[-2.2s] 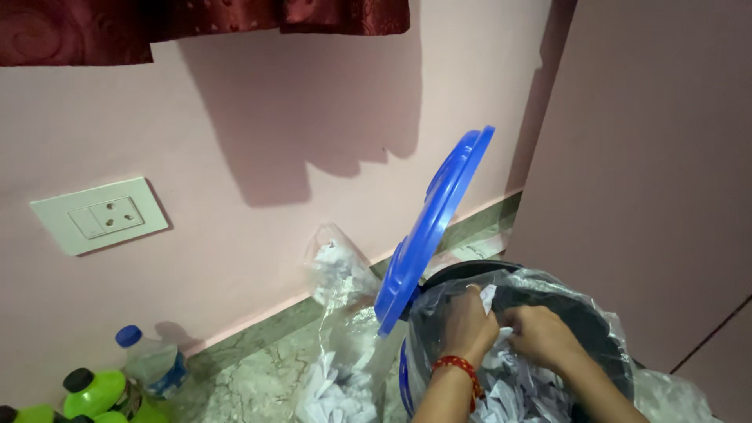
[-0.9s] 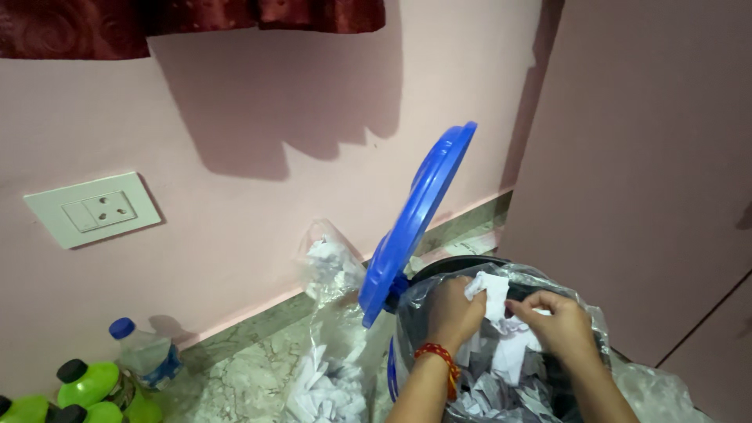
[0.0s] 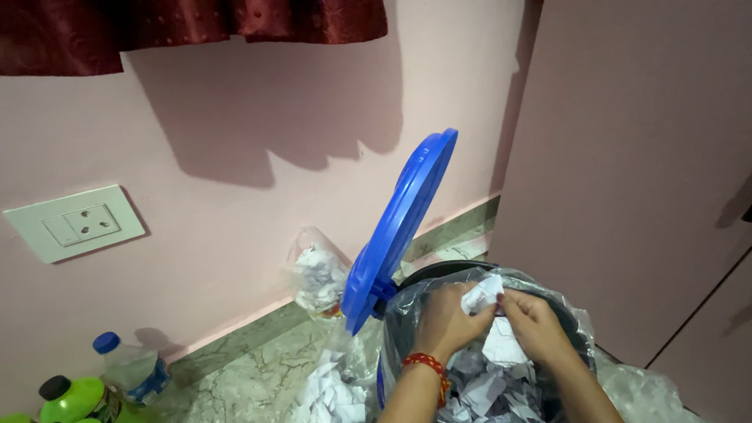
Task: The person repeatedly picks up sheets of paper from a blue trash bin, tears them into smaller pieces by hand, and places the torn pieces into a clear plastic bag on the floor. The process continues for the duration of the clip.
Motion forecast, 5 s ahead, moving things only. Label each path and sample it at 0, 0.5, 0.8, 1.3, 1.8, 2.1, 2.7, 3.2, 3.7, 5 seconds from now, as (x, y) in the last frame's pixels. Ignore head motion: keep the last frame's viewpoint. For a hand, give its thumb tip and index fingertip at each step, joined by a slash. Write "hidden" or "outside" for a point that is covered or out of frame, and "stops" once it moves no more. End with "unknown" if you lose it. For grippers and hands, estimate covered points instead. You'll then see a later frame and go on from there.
crumpled wad of white paper: (475, 298) (451, 279) (458, 291) (466, 303) (432, 284) (455, 289) (471, 297) (454, 286) (454, 288) (475, 305)
creased white paper sheet: (503, 335) (500, 317) (501, 325) (499, 334) (464, 320) (520, 313) (525, 323) (491, 291) (495, 293) (506, 323)
left hand: (495, 303)/(483, 289) (467, 283)/(459, 293) (472, 291)/(467, 291) (480, 304)/(467, 306) (446, 283)/(457, 287) (463, 284)/(472, 290) (498, 304)/(487, 316) (465, 281)/(460, 282) (465, 285)/(448, 276) (493, 306)/(474, 295)
right hand: (502, 298)/(485, 303) (509, 307)/(499, 300) (501, 301)/(498, 292) (491, 311)/(492, 303) (479, 296)/(479, 277) (538, 283)/(538, 276) (561, 272)/(530, 282) (505, 303)/(497, 300) (521, 295)/(514, 292) (504, 302)/(507, 295)

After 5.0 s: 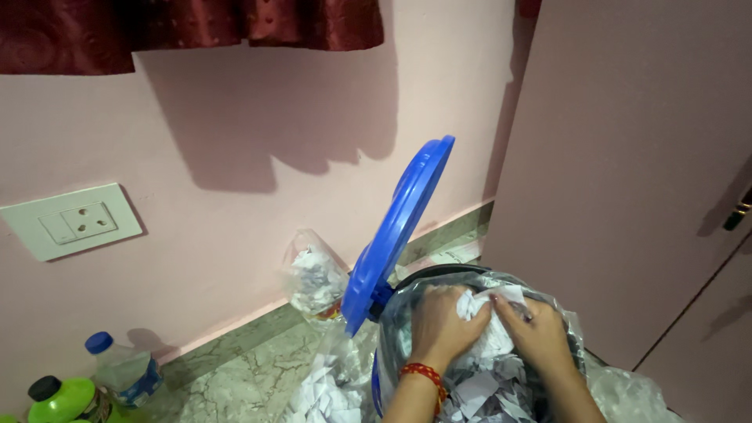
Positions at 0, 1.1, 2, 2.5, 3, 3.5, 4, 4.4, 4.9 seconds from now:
crumpled wad of white paper: (469, 305) (459, 302) (442, 295) (420, 280) (431, 290) (467, 306) (407, 282) (424, 276) (425, 275)
creased white paper sheet: (498, 323) (483, 327) (469, 308) (450, 298) hidden hidden hidden hidden hidden
small white paper piece: hidden hidden hidden hidden (492, 325) (502, 310) (441, 305) hidden hidden
left hand: (486, 306)/(467, 295) (482, 300)/(477, 311) (451, 284)/(442, 286) (433, 278)/(418, 266) (444, 282)/(433, 285) (491, 310)/(479, 307) (422, 274)/(424, 274) (451, 266)/(421, 260) (450, 264)/(420, 258)
right hand: (497, 302)/(500, 296) (493, 305)/(487, 299) (495, 298)/(501, 284) (498, 297)/(478, 297) (483, 335)/(481, 328) (518, 283)/(483, 290) (495, 311)/(493, 314) outside/(436, 389) (490, 320)/(492, 293)

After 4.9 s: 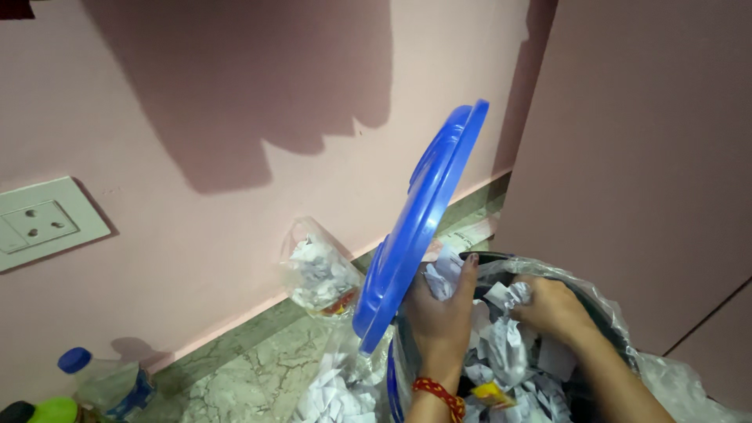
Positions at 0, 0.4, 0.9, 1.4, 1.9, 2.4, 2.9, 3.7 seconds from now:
crumpled wad of white paper: (443, 273) (439, 273) (432, 272) (443, 271) (484, 291) (471, 285) (460, 278) (483, 294)
small crumpled white paper scrap: hidden hidden hidden (529, 324) (558, 322) (561, 306) (562, 298) (515, 312)
flat black scrap with white dot: hidden hidden hidden (504, 305) (520, 296) (506, 289) (492, 281) hidden
left hand: (474, 260)/(435, 251) (470, 258)/(441, 260) (462, 258)/(433, 257) (471, 260)/(433, 251) (502, 301)/(490, 294) (492, 294)/(486, 294) (481, 283)/(479, 293) (504, 309)/(508, 299)
right hand: (512, 314)/(513, 283) (499, 340)/(506, 280) (489, 422)/(474, 411) (518, 319)/(526, 323) (521, 307)/(512, 300) (546, 288)/(529, 294) (559, 276)/(536, 299) (530, 286)/(517, 268)

